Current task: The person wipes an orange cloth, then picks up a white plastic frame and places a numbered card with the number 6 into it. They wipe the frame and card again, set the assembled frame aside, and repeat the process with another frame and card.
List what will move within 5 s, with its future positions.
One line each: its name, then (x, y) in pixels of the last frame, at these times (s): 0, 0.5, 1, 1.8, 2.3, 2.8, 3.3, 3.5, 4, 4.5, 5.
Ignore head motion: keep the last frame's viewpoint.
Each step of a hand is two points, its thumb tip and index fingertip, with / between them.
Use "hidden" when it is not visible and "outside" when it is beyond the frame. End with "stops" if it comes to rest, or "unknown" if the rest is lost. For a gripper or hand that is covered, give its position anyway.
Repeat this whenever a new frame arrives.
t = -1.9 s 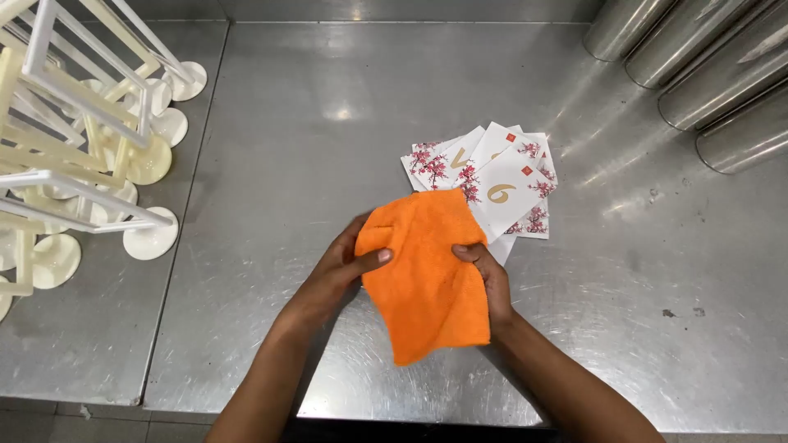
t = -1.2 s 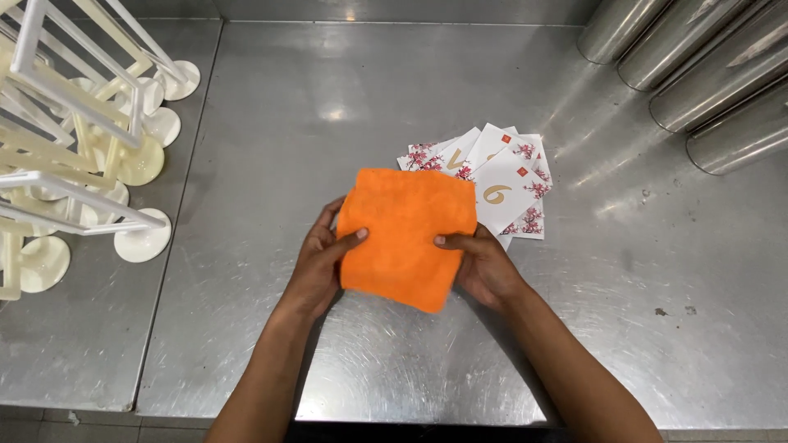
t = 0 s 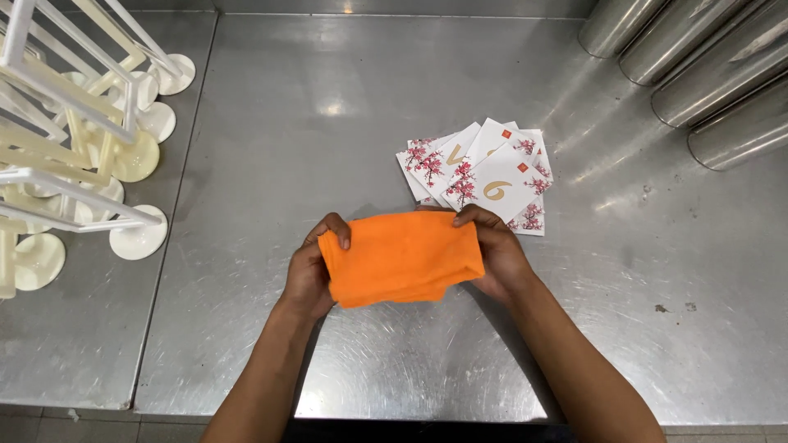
orange cloth: (401, 256) (406, 241) (547, 182) (592, 170) (482, 214) (442, 236) (425, 229) (414, 215) (394, 218) (392, 230) (418, 239)
clear plastic sheet: hidden hidden hidden (465, 152) (397, 224) (397, 231) (388, 224) (384, 231) (377, 218) (377, 237) (366, 215)
left hand: (342, 235)/(341, 249) (367, 228)/(350, 221) (414, 229)/(411, 215) (450, 179)/(439, 172) (384, 237)/(396, 170) (358, 196)/(414, 182) (357, 196)/(408, 180) (339, 187)/(391, 167) (349, 190)/(386, 168) (362, 193)/(411, 188) (336, 180)/(377, 161)
right hand: (456, 226)/(446, 216) (491, 203)/(424, 204) (577, 161)/(564, 154) (604, 149)/(599, 139) (481, 190)/(479, 173) (444, 223)/(486, 198) (433, 219)/(425, 217) (380, 281)/(394, 200) (404, 256)/(373, 222) (416, 250)/(389, 206) (443, 250)/(439, 241)

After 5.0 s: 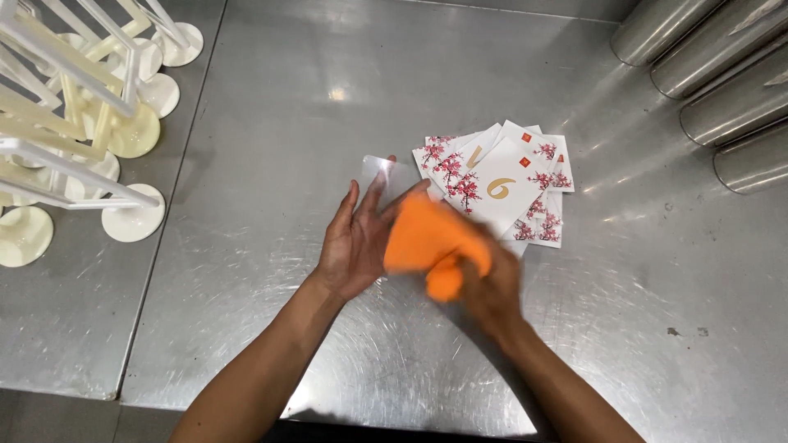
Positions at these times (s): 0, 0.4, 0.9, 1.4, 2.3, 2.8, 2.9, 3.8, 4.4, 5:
orange cloth: (433, 244) (406, 237) (428, 236) (449, 220) (396, 283) (402, 283) (423, 249) (428, 256) (413, 266) (460, 226)
clear plastic sheet: (382, 215) (398, 237) (396, 231) (410, 234) (411, 229) (414, 227) (410, 237) (405, 230) (415, 240) (419, 249)
left hand: (353, 177)/(397, 159) (385, 198)/(421, 181) (371, 188)/(418, 176) (386, 196)/(427, 187) (373, 192)/(412, 173) (382, 198)/(410, 174) (393, 207)/(430, 193) (373, 193)/(403, 171) (400, 208)/(432, 189) (397, 207)/(441, 200)
right hand: (460, 258)/(455, 247) (407, 269)/(393, 233) (423, 254)/(423, 228) (453, 238)/(447, 215) (398, 297)/(384, 285) (402, 293)/(393, 286) (424, 266)/(421, 251) (427, 273)/(421, 253) (408, 283)/(401, 267) (450, 239)/(449, 217)

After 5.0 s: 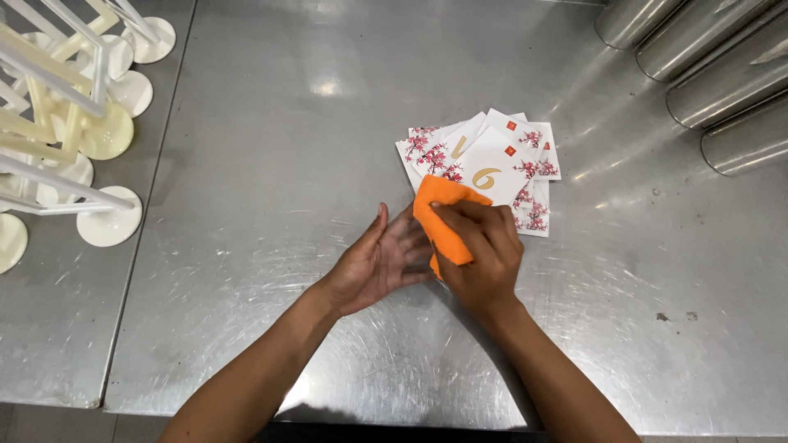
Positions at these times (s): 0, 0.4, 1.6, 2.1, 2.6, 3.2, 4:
orange cloth: (443, 219) (405, 242) (398, 247) (439, 214) (432, 222) (411, 251) (448, 214)
clear plastic sheet: (404, 244) (392, 237) (396, 232) (403, 246) (403, 249) (386, 237) (404, 242)
left hand: (379, 201)/(425, 193) (369, 194)/(425, 186) (380, 212)/(402, 178) (382, 199)/(441, 207) (401, 225)/(439, 217) (348, 186)/(401, 171) (392, 208)/(440, 205)
right hand: (433, 233)/(431, 210) (403, 261)/(399, 236) (393, 265)/(389, 236) (441, 231)/(435, 206) (432, 232)/(429, 214) (410, 271)/(407, 251) (443, 218)/(445, 203)

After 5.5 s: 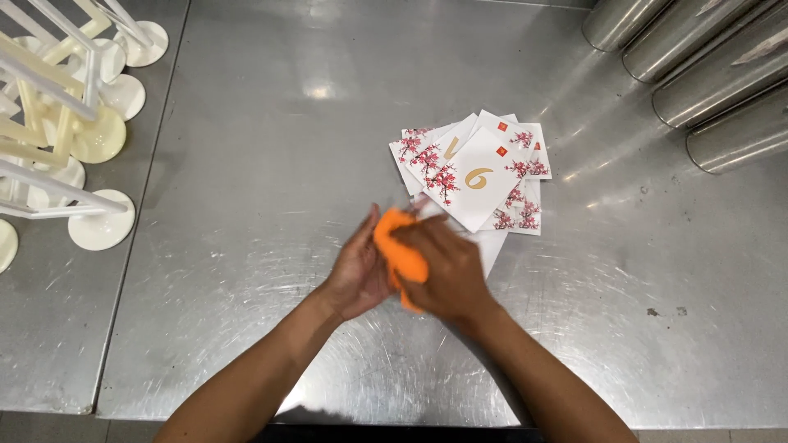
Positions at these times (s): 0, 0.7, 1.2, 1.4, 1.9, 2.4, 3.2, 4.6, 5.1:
orange cloth: (401, 251) (427, 249) (434, 265) stops
clear plastic sheet: (394, 240) (346, 222) (410, 244) (408, 245) (404, 240) (415, 225) (470, 160) (453, 159) (451, 165)
white plastic frame stand: (22, 188) (22, 188) (22, 188) (22, 188) outside (67, 148) (400, 232) stops
left hand: (373, 208)/(421, 210) (313, 175)/(351, 143) (234, 182)/(224, 162) (65, 173)/outside (46, 197)/(10, 207) (68, 232)/(73, 213) (331, 216)/(352, 235) (337, 221)/(361, 235) (337, 221)/(361, 235)
right hand: (385, 264)/(393, 238) (423, 236)/(429, 222) (426, 222)/(422, 214) (422, 225)/(417, 222) (422, 226)/(416, 223) (444, 220)/(437, 218) (539, 135)/(534, 122) (523, 147)/(520, 134) (511, 162)/(513, 149)

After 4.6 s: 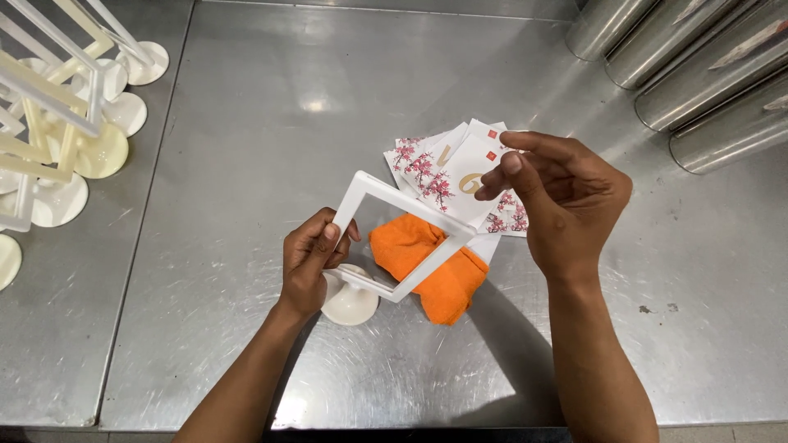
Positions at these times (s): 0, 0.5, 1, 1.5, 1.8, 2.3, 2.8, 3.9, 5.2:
orange cloth: (430, 266) (430, 266) (430, 266) (430, 266) (430, 266) (430, 266) (420, 264) (459, 247) (426, 246)
clear plastic sheet: (443, 166) (441, 172) (450, 167) (455, 167) (438, 179) (393, 221) (262, 154) (232, 145) (232, 145)
white plastic frame stand: (400, 237) (401, 237) (400, 237) (399, 238) (401, 239) (391, 226) (261, 154) (230, 144) (230, 144)
floral card with number 6: (470, 183) (470, 183) (470, 183) (470, 183) (470, 183) (470, 183) (470, 183) (468, 198) (372, 238)
left hand: (334, 229)/(357, 241) (334, 229)/(357, 242) (334, 228)/(355, 242) (334, 230)/(357, 242) (337, 231)/(358, 244) (327, 223)/(358, 220) (221, 194)/(248, 182) (375, 226)/(388, 206) (338, 190)/(395, 191)
right hand: (508, 154)/(505, 141) (498, 168)/(499, 156) (523, 153)/(523, 142) (534, 155)/(534, 141) (496, 172)/(496, 159) (453, 195)/(470, 127) (409, 285)/(405, 205) (431, 238)/(449, 208) (406, 221)/(421, 190)

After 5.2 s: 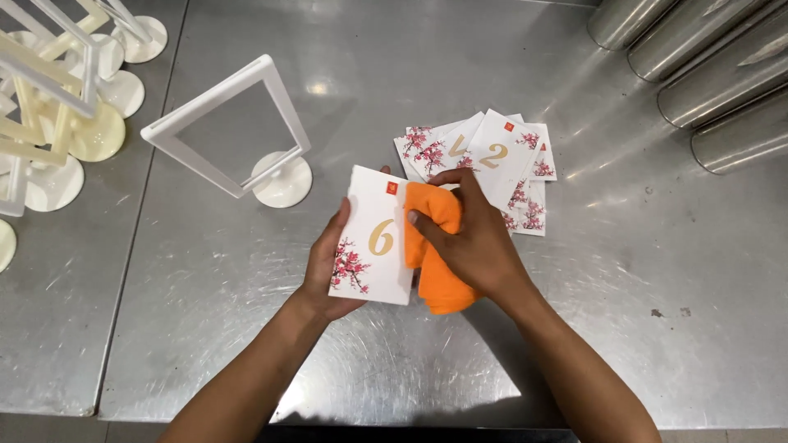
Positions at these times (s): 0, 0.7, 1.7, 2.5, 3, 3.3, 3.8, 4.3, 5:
orange cloth: (437, 246) (372, 243) (425, 204) (371, 289) (363, 279) (418, 211) (419, 253) (375, 276) (406, 226)
floral card with number 6: (382, 236) (384, 240) (390, 239) (393, 238) (381, 229) (383, 230) (387, 247) (388, 258) (390, 264)
left hand: (347, 185)/(406, 186) (337, 186)/(399, 187) (356, 200)/(405, 203) (346, 202)/(412, 218) (334, 192)/(401, 201) (354, 200)/(402, 199) (396, 230)/(371, 176) (355, 197)/(411, 188) (366, 214)/(410, 218)
right hand: (417, 219)/(434, 186) (359, 287)/(349, 238) (432, 216)/(423, 199) (382, 307)/(371, 299) (369, 299)/(356, 293) (419, 234)/(410, 209) (401, 228)/(408, 203) (381, 294)/(372, 287) (405, 240)/(390, 221)

